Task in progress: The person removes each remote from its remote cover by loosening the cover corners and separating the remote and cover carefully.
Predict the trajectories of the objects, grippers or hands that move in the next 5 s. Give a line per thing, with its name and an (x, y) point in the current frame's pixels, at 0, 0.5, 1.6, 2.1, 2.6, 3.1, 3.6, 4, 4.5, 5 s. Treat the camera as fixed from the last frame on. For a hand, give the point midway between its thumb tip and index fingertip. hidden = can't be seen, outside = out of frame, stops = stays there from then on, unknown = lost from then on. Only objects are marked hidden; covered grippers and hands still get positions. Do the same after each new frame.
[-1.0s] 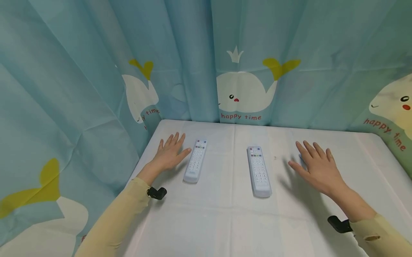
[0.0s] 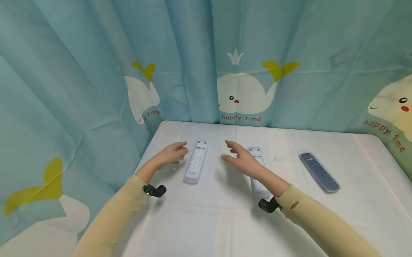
white remote control: (196, 161) (196, 161) (196, 162) (196, 162) (198, 160) (201, 157) (203, 151) (205, 148) (206, 146) (206, 144)
translucent silicone remote cover: (196, 163) (196, 163) (196, 163) (196, 163) (197, 162) (200, 158) (203, 152) (205, 149) (206, 147) (206, 145)
left hand: (186, 147) (187, 149) (193, 154) (193, 154) (194, 151) (197, 148) (198, 144) (199, 143) (201, 142) (202, 142)
right hand: (224, 148) (210, 149) (205, 154) (204, 156) (204, 155) (207, 150) (207, 147) (208, 146) (210, 145) (211, 144)

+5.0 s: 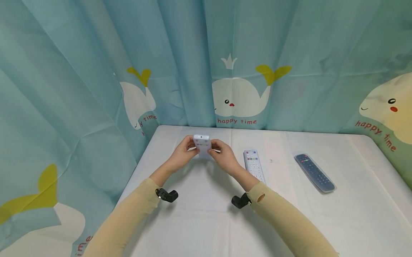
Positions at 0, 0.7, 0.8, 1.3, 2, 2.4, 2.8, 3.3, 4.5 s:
white remote control: (203, 147) (201, 150) (201, 151) (199, 156) (198, 168) (201, 171) (202, 174) (202, 176) (205, 165)
translucent silicone remote cover: (203, 148) (201, 151) (201, 152) (199, 157) (198, 168) (201, 171) (202, 174) (202, 176) (205, 165)
left hand: (199, 145) (197, 149) (196, 150) (195, 152) (195, 161) (196, 164) (197, 169) (199, 168) (201, 157)
right hand: (207, 147) (206, 152) (206, 152) (205, 157) (205, 165) (209, 170) (207, 169) (208, 168) (210, 157)

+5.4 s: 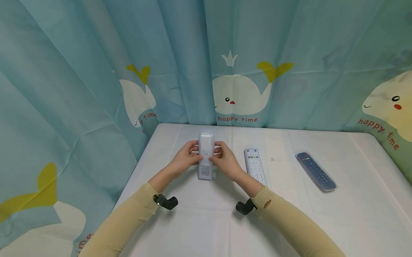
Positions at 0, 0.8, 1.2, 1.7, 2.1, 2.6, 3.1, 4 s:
right hand: (211, 151) (210, 150) (210, 150) (212, 133) (210, 133) (212, 132) (210, 138) (209, 142)

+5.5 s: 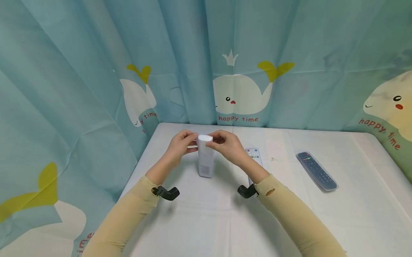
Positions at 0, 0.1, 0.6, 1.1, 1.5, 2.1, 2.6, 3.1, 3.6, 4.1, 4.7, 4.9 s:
translucent silicone remote cover: (206, 161) (205, 161) (206, 163) (205, 164) (205, 164) (206, 163) (208, 167) (208, 170) (206, 167) stops
left hand: (196, 135) (196, 135) (198, 150) (198, 158) (197, 158) (198, 146) (214, 152) (215, 159) (203, 158) (198, 155) (197, 160) (196, 165)

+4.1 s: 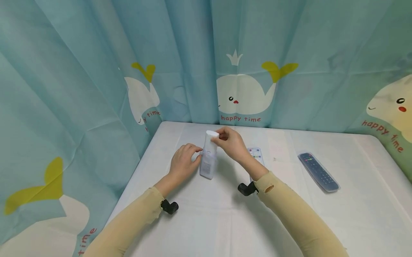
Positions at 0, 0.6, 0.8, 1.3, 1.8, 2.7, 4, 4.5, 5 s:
left hand: (200, 154) (200, 159) (199, 164) (204, 157) (213, 157) (200, 159) (205, 160) (212, 162) (211, 168)

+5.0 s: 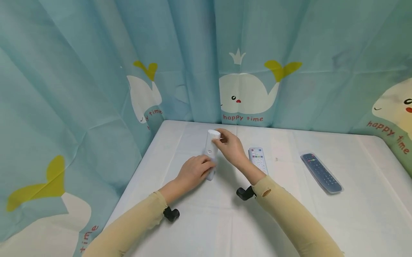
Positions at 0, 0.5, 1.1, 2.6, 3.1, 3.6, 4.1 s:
translucent silicone remote cover: (211, 171) (210, 162) (212, 162) (213, 164) stops
left hand: (213, 167) (199, 163) (206, 161) (208, 169) stops
right hand: (214, 136) (218, 131) (222, 129) stops

